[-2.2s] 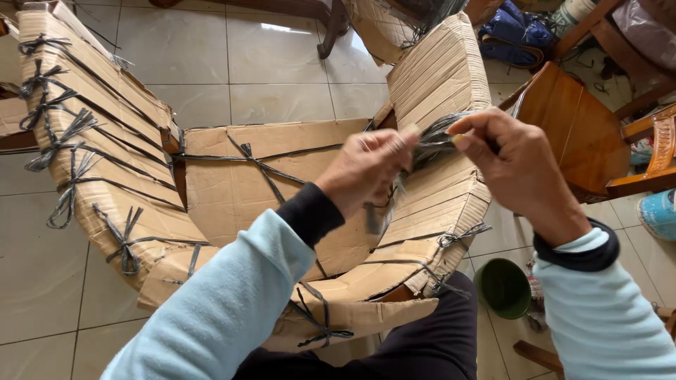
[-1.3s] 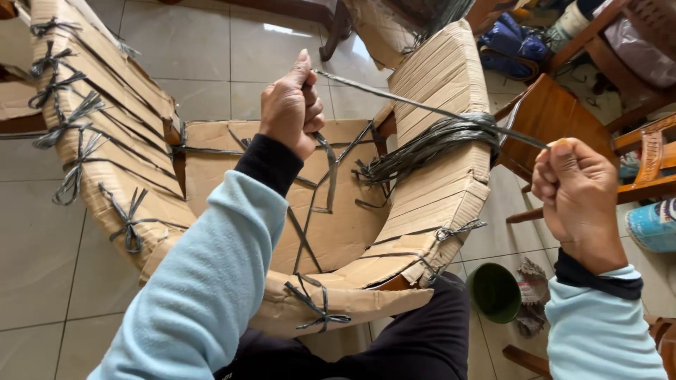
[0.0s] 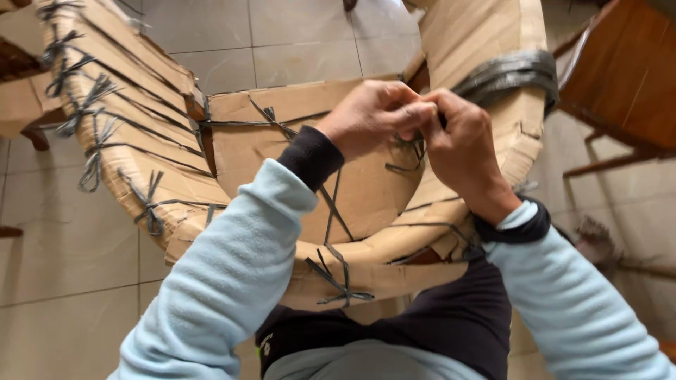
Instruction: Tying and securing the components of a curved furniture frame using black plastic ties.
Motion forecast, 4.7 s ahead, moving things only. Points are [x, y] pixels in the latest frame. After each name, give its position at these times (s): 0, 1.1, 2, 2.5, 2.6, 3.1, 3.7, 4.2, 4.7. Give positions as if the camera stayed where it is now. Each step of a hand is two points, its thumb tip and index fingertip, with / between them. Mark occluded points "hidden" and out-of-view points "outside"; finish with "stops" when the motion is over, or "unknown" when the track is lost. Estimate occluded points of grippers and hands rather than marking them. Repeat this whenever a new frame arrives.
black plastic tie: [435, 118] [343, 267] [376, 295] [400, 282] [407, 281] [408, 270] [411, 270] [385, 269] [380, 278]
left hand: [431, 112]/[427, 116] [319, 212]/[313, 211] [340, 200]/[307, 207] [407, 264]/[420, 268] [404, 281]/[423, 274] [396, 287]/[403, 276] [404, 277]/[402, 273] [396, 246]/[379, 250] [389, 270]/[364, 274]
right hand: [413, 105]/[406, 113] [364, 282]/[362, 266] [377, 320]/[372, 317] [391, 304]/[384, 304] [397, 305]/[396, 312] [412, 288]/[409, 285] [405, 279]/[421, 256] [385, 278]/[390, 273] [388, 289]/[377, 289]

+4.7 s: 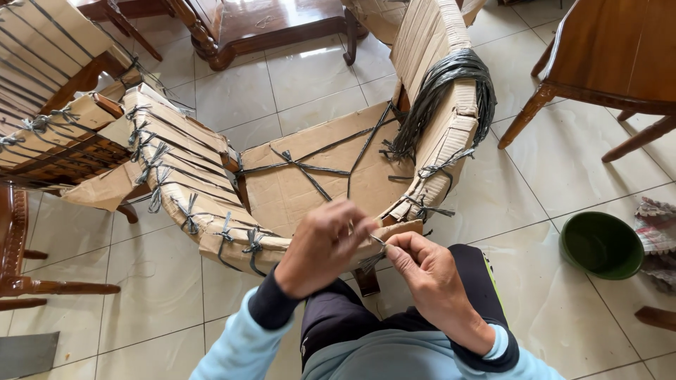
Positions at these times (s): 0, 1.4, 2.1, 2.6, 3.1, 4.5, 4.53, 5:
black plastic tie: [378, 241] [405, 257] [399, 227] [397, 224] [393, 218] [387, 218] [389, 218] [394, 215]
left hand: [376, 227]/[362, 235] [391, 232]/[383, 240] [396, 248]/[390, 242] [402, 244]/[394, 244] [396, 231]/[389, 207] [385, 240]/[377, 218] stops
right hand: [390, 252]/[383, 255] [452, 289]/[444, 298] [448, 227]/[412, 202] [403, 235]/[397, 232] [403, 244]/[405, 227] [403, 238]/[400, 225] [403, 238]/[402, 225] [404, 240]/[400, 220]

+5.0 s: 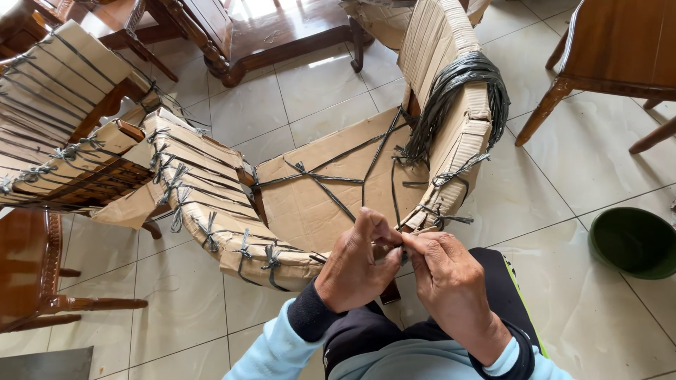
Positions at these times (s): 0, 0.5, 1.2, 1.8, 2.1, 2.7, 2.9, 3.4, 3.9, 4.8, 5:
black plastic tie: [399, 229] [398, 233] [397, 237] [402, 253] [404, 271] stops
black plastic tie: hidden hidden hidden hidden hidden [508, 78] [521, 58] [532, 50] [313, 149] [363, 144] [364, 136]
left hand: [393, 255]/[385, 234] [393, 251]/[394, 235] [398, 262]/[402, 244] [385, 255]/[381, 236] [382, 263]/[383, 238] [377, 254]/[375, 245] [373, 260]/[375, 249] [371, 223]/[379, 212] [272, 91]/[289, 96] [354, 147]/[355, 160] [353, 148]/[353, 161]
right hand: [411, 253]/[405, 234] [408, 250]/[405, 247] [412, 252]/[406, 258] [427, 260]/[432, 260] [502, 217]/[500, 218] [531, 82]/[535, 80] [547, 62]/[551, 60] outside [342, 162]/[337, 162] [358, 96]/[344, 113] [358, 100]/[344, 118]

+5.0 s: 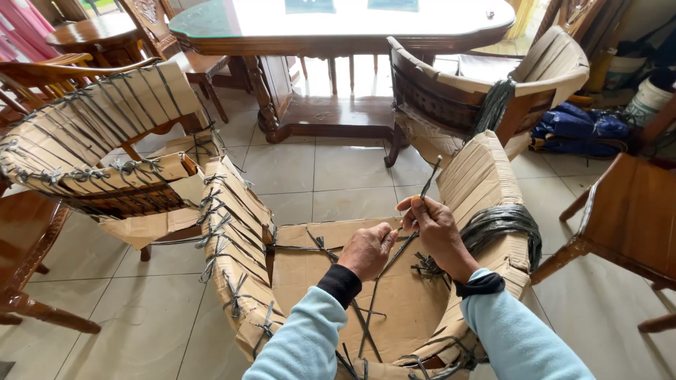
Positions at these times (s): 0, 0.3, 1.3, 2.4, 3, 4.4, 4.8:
black plastic tie: [410, 227] [402, 229] [385, 250] [372, 311] [386, 376] [518, 330] [523, 325]
left hand: [398, 234]/[393, 244] [385, 198]/[383, 201] [386, 224]/[389, 232] [382, 276]/[381, 277] [368, 308]/[366, 311] [528, 317]/[536, 299] [503, 316]/[523, 300]
right hand: [415, 198]/[398, 207] [395, 216]/[391, 226] [389, 219]/[388, 221] [573, 328]/[575, 321] outside/[397, 358] [537, 374]/outside [544, 341]/[536, 353]

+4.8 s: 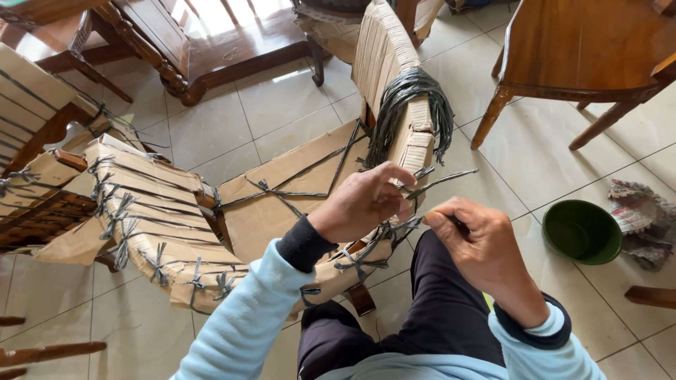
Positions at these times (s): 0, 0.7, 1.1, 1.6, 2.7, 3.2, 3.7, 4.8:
black plastic tie: [414, 206] [395, 195] [398, 198] [411, 196] [391, 210] [394, 213] [399, 219] [398, 222]
left hand: [399, 204]/[414, 182] [403, 193]/[403, 210] [402, 198]/[397, 215] [402, 202]/[397, 211] [394, 205]/[384, 202] [394, 225]/[376, 223] [366, 216]/[361, 220] [386, 207]/[371, 202]
right hand: [430, 214]/[428, 227] [413, 178]/[402, 164] [419, 187]/[428, 200] [453, 178]/[451, 182] [392, 208]/[388, 223] [397, 210]/[392, 220] [428, 232]/[427, 242] [419, 232]/[416, 239]

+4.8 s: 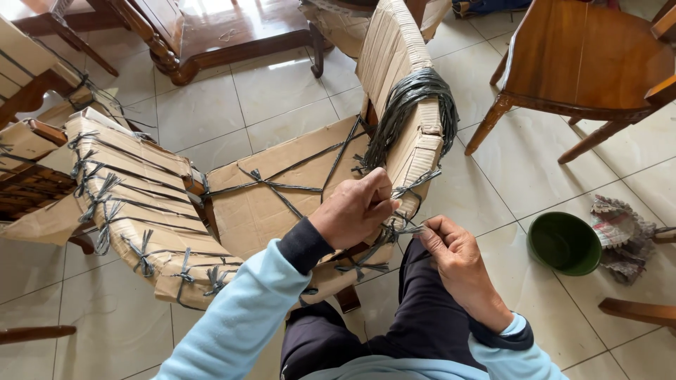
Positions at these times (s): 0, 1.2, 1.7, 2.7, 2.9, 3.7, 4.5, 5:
black plastic tie: [404, 223] [425, 232] [409, 204] [408, 208] [410, 206] [411, 219] stops
left hand: [394, 206]/[379, 201] [410, 230]/[412, 224] [406, 224]/[403, 221] [402, 221]/[395, 198] [402, 218]/[396, 199] [405, 212]/[411, 211] [415, 215]/[406, 213] [419, 210]/[406, 215]
right hand: [422, 233]/[418, 240] [461, 235]/[454, 248] [426, 211]/[415, 198] [414, 213]/[411, 209] [417, 211]/[415, 208] [417, 211]/[407, 216] [417, 208]/[408, 213] [417, 206]/[409, 210]

